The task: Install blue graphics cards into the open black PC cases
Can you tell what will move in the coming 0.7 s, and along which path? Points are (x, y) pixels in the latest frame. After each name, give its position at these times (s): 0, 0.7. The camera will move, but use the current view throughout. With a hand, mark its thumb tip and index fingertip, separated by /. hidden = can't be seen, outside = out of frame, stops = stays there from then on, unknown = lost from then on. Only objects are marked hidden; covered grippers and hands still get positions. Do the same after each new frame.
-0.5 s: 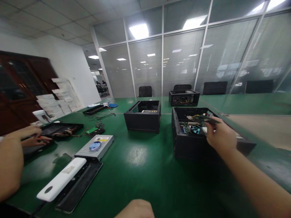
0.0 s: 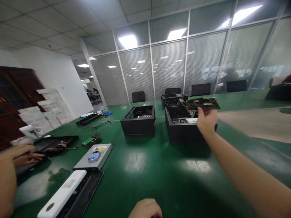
blue graphics card: (203, 104) (203, 152)
left hand: outside (143, 123)/(138, 119)
right hand: (196, 107)/(199, 105) (206, 155)/(204, 152)

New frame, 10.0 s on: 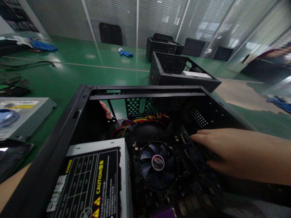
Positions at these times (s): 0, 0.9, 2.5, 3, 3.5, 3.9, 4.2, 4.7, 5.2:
blue graphics card: (198, 157) (198, 159) hidden (223, 108) (220, 114) (221, 112) (222, 112) (221, 110) (221, 108)
open black PC case with dark fan: hidden hidden (165, 162) (153, 152) (119, 139) (96, 129) (100, 96) (101, 70) (98, 66)
open black PC case with teal fan: (183, 73) (183, 73) (183, 73) (183, 73) (183, 73) (183, 73) (183, 73) (183, 73) (187, 79)
right hand: (209, 157)/(193, 151) (214, 156)/(201, 156) unknown

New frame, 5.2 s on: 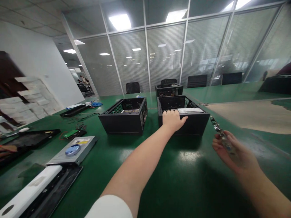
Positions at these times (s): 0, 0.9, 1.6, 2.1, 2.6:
blue graphics card: (223, 136) (268, 139) (245, 127) (218, 143) (190, 160)
open black PC case with teal fan: (182, 115) (176, 153) (167, 184) (160, 191) (156, 189)
left hand: (187, 118)/(176, 116) (151, 143)/(144, 150) (112, 149)/(115, 135) (111, 141)/(118, 132) (106, 139)/(119, 138)
right hand: (224, 138)/(224, 134) (265, 143)/(262, 137) (236, 127)/(245, 145) unknown

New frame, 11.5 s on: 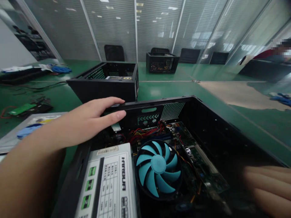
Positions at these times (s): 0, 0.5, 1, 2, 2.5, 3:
blue graphics card: (195, 159) (195, 159) (195, 159) (193, 118) hidden hidden
open black PC case with teal fan: (166, 163) (170, 148) (169, 149) (168, 147) (178, 138) (184, 108)
left hand: (122, 116)/(122, 104) (116, 155)/(122, 119) (117, 148)/(124, 120) (111, 165)/(113, 134) (123, 147)/(121, 124) (160, 105)/(148, 100)

